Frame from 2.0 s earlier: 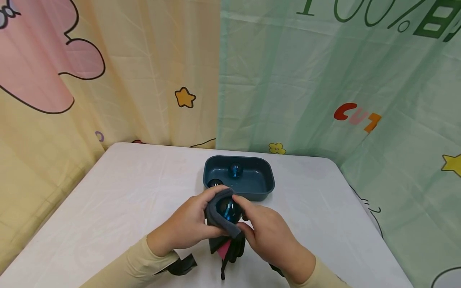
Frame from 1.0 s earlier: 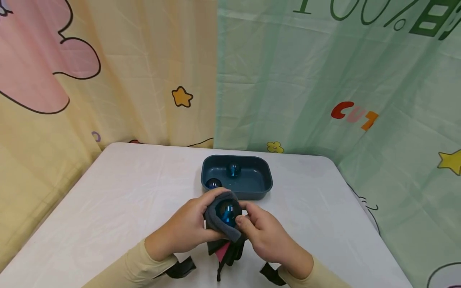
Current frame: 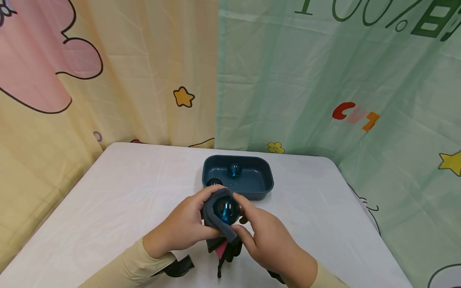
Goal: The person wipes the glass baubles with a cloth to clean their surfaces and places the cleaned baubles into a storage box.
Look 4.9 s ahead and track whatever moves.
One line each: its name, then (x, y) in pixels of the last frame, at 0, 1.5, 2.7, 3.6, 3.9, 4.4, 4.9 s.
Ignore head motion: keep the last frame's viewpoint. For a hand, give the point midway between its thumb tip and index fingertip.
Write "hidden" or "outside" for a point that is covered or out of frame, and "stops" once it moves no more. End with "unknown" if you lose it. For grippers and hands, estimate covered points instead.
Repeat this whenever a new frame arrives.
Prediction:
blue glass bauble: (226, 210) (226, 212) (230, 217) stops
gray and pink cleaning cloth: (220, 230) (220, 230) (224, 237) (221, 238) (220, 239) stops
left hand: (228, 210) (228, 211) (234, 216) (230, 219) stops
right hand: (229, 213) (229, 214) (234, 216) (231, 217) (229, 224) stops

